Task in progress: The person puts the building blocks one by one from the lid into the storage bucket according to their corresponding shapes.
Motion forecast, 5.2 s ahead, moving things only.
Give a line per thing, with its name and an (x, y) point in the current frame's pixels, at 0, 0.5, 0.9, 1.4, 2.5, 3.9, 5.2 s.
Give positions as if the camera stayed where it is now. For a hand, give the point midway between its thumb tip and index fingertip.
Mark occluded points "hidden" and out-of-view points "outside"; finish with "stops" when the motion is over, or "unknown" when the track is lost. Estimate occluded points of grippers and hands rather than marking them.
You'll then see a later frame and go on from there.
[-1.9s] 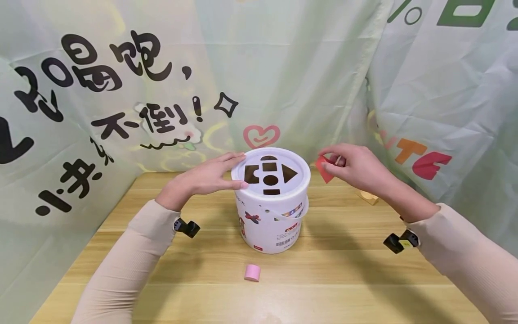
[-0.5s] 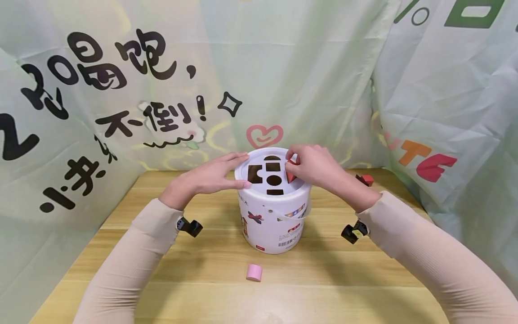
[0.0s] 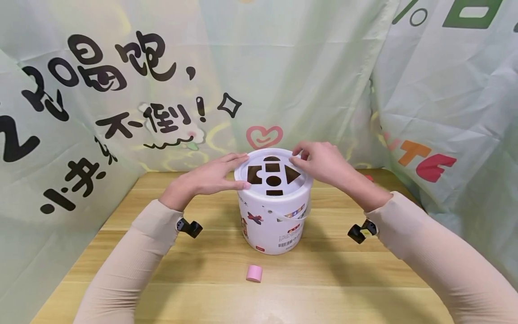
yellow arch block: (371, 196) (371, 196) (371, 196) (371, 196) (371, 196) (367, 198) (346, 172)
right hand: (297, 158) (322, 159) (342, 165) (355, 178) (370, 195) (371, 199) (351, 173)

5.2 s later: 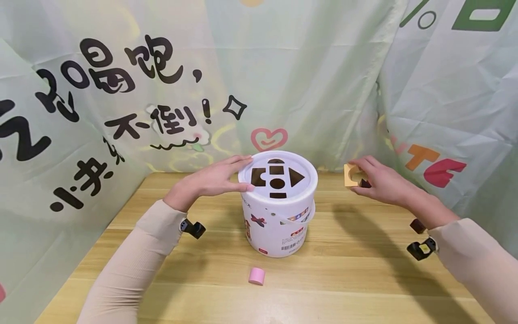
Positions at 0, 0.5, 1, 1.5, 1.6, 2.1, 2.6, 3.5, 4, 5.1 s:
yellow arch block: (350, 176) (339, 157) (307, 150) (271, 156) (266, 158) (255, 169) (255, 171) hidden hidden hidden
right hand: (356, 177) (345, 159) (313, 153) (276, 159) (270, 160) (260, 168) (260, 171) (271, 166) (300, 161) (366, 178)

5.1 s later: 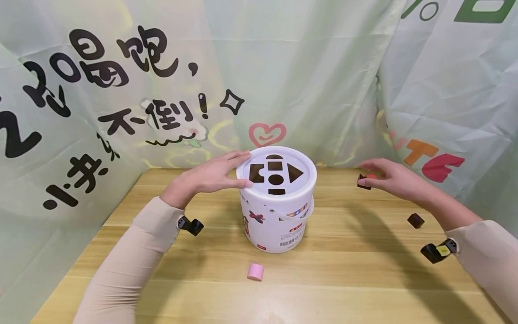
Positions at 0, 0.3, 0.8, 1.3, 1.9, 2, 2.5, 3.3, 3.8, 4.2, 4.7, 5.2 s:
dark purple rectangular block: (415, 221) (415, 221) (415, 221) (415, 221) (418, 217) (417, 217) (406, 206) (372, 180) (355, 169) (329, 172) (293, 179) (277, 186)
right hand: (366, 174) (381, 185) (405, 200) (415, 212) (417, 218) (416, 218) (404, 207) (372, 180) (353, 168) (328, 171) (292, 178) (278, 186)

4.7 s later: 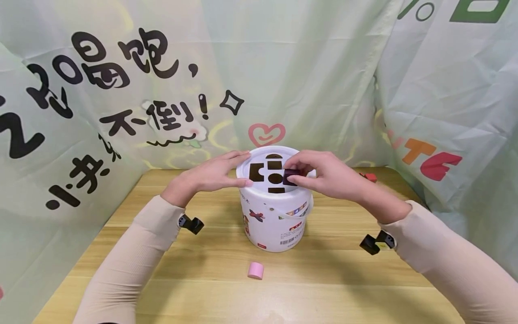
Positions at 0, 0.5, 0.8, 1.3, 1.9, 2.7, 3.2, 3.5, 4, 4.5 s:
dark purple rectangular block: (291, 177) (276, 184) (274, 187) hidden hidden hidden hidden hidden hidden hidden
right hand: (291, 176) (277, 185) (275, 187) (292, 178) (330, 163) (359, 166) (364, 172) (363, 175) (363, 178) (364, 183)

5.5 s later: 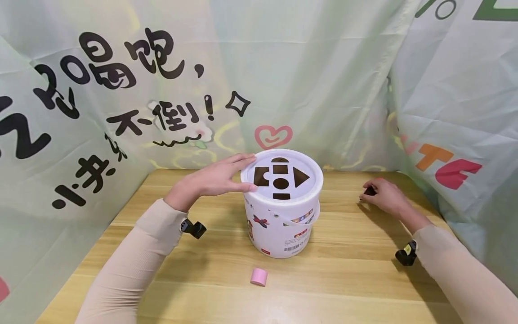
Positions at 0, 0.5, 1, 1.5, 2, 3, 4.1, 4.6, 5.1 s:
dark purple triangular block: (370, 191) (363, 181) (353, 169) (330, 164) (306, 169) hidden hidden hidden hidden
right hand: (367, 193) (361, 186) (353, 173) (331, 167) (306, 173) (298, 179) (336, 169) (358, 173) (371, 178)

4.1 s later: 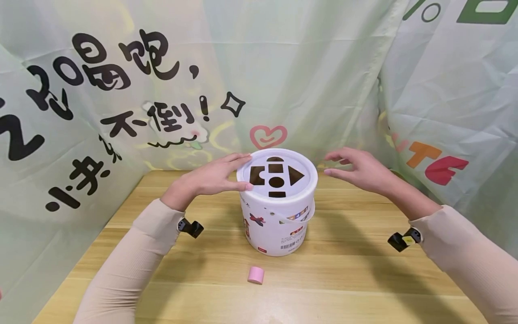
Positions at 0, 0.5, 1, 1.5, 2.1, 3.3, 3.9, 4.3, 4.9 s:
red cube block: hidden hidden (373, 180) (373, 180) (373, 181) (373, 181) (372, 183) (370, 179) (363, 172)
right hand: (330, 167) (351, 171) (364, 176) (370, 178) (378, 178) (381, 181) (379, 181) (377, 177) (371, 171)

